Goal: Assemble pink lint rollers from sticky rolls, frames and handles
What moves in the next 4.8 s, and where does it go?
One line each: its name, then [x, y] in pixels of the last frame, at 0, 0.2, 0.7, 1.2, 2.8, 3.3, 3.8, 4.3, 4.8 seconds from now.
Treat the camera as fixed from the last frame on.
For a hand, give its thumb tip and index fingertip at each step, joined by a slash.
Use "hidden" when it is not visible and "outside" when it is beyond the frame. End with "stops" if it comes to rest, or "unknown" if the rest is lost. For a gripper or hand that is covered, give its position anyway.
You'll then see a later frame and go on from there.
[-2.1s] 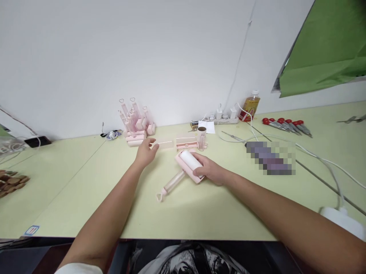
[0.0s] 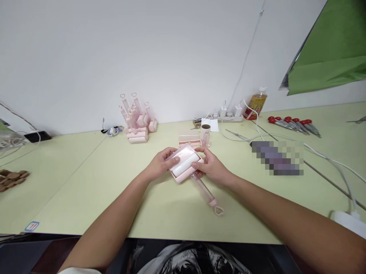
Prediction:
pink lint roller with heart handle: [189, 169] [189, 170] [189, 169] [190, 176] [163, 145] [104, 139] [118, 132] [122, 130] [124, 134]
translucent roller cover: [182, 155] [183, 157] [185, 159] [186, 167] [165, 150] [113, 141] hidden hidden hidden
left hand: [181, 158]/[181, 154] [181, 161]/[182, 153] [185, 162]/[187, 157] [185, 166]/[191, 165] [161, 149]/[158, 146] [106, 142]/[103, 145] [123, 137]/[118, 139] [125, 135]/[120, 135] [168, 135]/[169, 134]
right hand: [190, 163]/[194, 151] [190, 163]/[194, 152] [191, 161]/[193, 154] [188, 163]/[186, 160] [192, 159]/[188, 162] [187, 169]/[185, 167] [187, 171]/[184, 169] stops

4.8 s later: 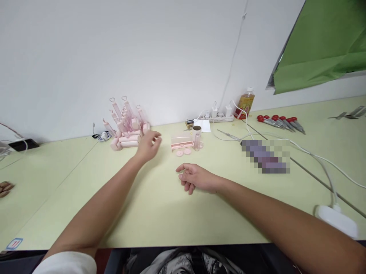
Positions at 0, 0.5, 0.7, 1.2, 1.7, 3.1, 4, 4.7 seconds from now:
white sticky roll: [197, 132] [197, 132] [195, 130] [194, 147] [200, 149] [193, 156] [181, 163] [182, 162]
round pink end cap: [179, 153] [179, 153] [179, 153] hidden hidden [171, 166] [167, 163] [169, 156]
left hand: [159, 139]/[160, 137] [194, 132]/[197, 131] [192, 130]/[193, 131] [181, 148]/[178, 152] [180, 163]/[181, 165] [169, 150]/[175, 163] [159, 148]/[179, 157] [151, 148]/[164, 144]
right hand: [177, 176]/[176, 173] [178, 176]/[176, 174] [178, 176]/[176, 174] [187, 157]/[189, 146] [193, 150]/[197, 152] [193, 150]/[198, 148] [183, 168]/[186, 160] [181, 170]/[181, 164]

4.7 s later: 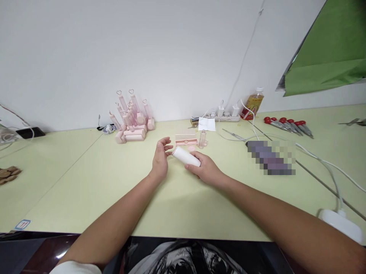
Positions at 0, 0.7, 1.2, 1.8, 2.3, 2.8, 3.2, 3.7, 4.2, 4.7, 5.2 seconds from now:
white sticky roll: [187, 158] [178, 156] [173, 154] [175, 155] [179, 154] [179, 153] [170, 147] [174, 150] [175, 151] [178, 153] [180, 153]
round pink end cap: [192, 149] [192, 149] [197, 152] [198, 162] [191, 158] [189, 171] [190, 171] [191, 171] [194, 165] [193, 156] [194, 153]
left hand: [158, 142]/[170, 139] [178, 147]/[174, 144] [171, 144]/[169, 145] [171, 144]/[169, 147] [175, 144]/[172, 149] [175, 145]/[173, 150] [164, 141]/[161, 146] [168, 143]/[167, 147] [169, 144]/[167, 147] [174, 146]/[174, 149] [176, 146]/[177, 149]
right hand: [186, 166]/[186, 160] [188, 161]/[183, 154] [193, 160]/[191, 150] [194, 165]/[198, 164] [188, 161]/[193, 163] [188, 159]/[193, 158] [173, 200]/[165, 188] [190, 174]/[187, 172] [194, 170]/[194, 168] [188, 160]/[198, 162] [190, 157]/[199, 160]

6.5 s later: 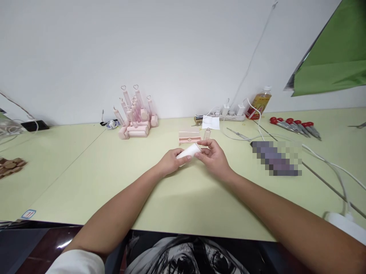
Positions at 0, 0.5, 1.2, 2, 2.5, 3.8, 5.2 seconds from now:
white sticky roll: [188, 152] [186, 152] [186, 137] [177, 147] [185, 154] [184, 156] [187, 158]
pink roller frame: [189, 140] [189, 140] [189, 140] [197, 157] [192, 165] [188, 166] [192, 166]
left hand: [192, 157]/[187, 159] [193, 158]/[189, 155] [190, 145]/[185, 140] [180, 146]/[181, 155] [189, 152]/[187, 157] [187, 154]/[189, 145] [194, 164]/[196, 150]
right hand: [195, 154]/[201, 146] [191, 163]/[189, 140] [191, 159]/[190, 146] [198, 150]/[197, 145] [199, 164]/[196, 157] [195, 151]/[193, 156] [191, 157]/[189, 164]

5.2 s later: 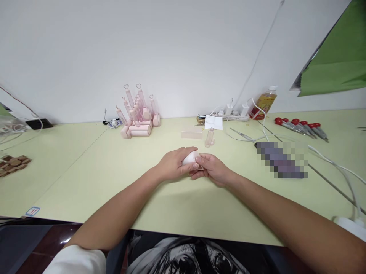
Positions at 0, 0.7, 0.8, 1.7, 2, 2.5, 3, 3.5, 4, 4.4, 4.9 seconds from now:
pink roller frame: [196, 167] hidden hidden hidden hidden [195, 162] [197, 162] [196, 163] [193, 160] [189, 159] [188, 161]
left hand: [197, 165]/[199, 150] [198, 167]/[196, 157] [198, 167]/[196, 157] [196, 166]/[192, 160] [196, 167]/[193, 160] [194, 165]/[190, 157] [195, 166]/[190, 159] [197, 167]/[190, 159] [190, 162]/[185, 151] [188, 158]/[183, 149] [187, 157]/[183, 150]
right hand: [194, 157]/[191, 164] [192, 159]/[192, 165] [192, 159]/[193, 165] [192, 157]/[197, 164] [191, 158]/[198, 164] [195, 152]/[195, 162] [195, 152]/[197, 158] [193, 154]/[195, 157] [208, 144]/[209, 146] [204, 149]/[204, 144] [203, 151]/[203, 139]

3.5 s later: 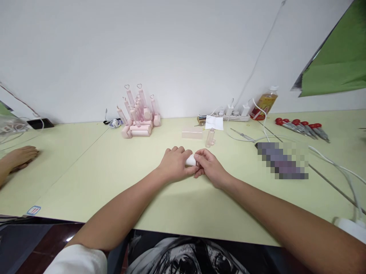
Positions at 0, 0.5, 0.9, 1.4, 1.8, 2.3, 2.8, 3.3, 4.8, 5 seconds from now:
white sticky roll: [190, 160] [189, 156] [185, 154] [188, 153] stops
pink roller frame: [197, 163] [193, 160] [190, 159] [189, 161] [189, 161] [189, 161] [189, 161] [189, 161] hidden hidden
clear pink handle tube: [210, 138] [210, 138] [210, 137] [210, 136] [203, 141] [190, 156] [183, 152] [186, 152] [199, 160] [198, 160]
pink heart-shaped handle cap: [213, 142] hidden hidden hidden hidden hidden [210, 148] [202, 154] [213, 158] [212, 159]
left hand: [198, 168]/[191, 160] [190, 162]/[186, 151] [188, 158]/[183, 149] [187, 157]/[183, 150] [189, 152]/[185, 146] [186, 148]/[184, 153] [177, 140]/[175, 147] [176, 140]/[176, 148] [199, 166]/[199, 159] [198, 164]/[198, 159]
right hand: [193, 154]/[196, 157] [208, 144]/[210, 146] [205, 150]/[205, 144] [204, 151]/[203, 139] [205, 150]/[206, 152] [204, 148]/[202, 140] [208, 147]/[204, 147] [200, 153]/[202, 150] [206, 144]/[211, 151] [206, 145]/[211, 152]

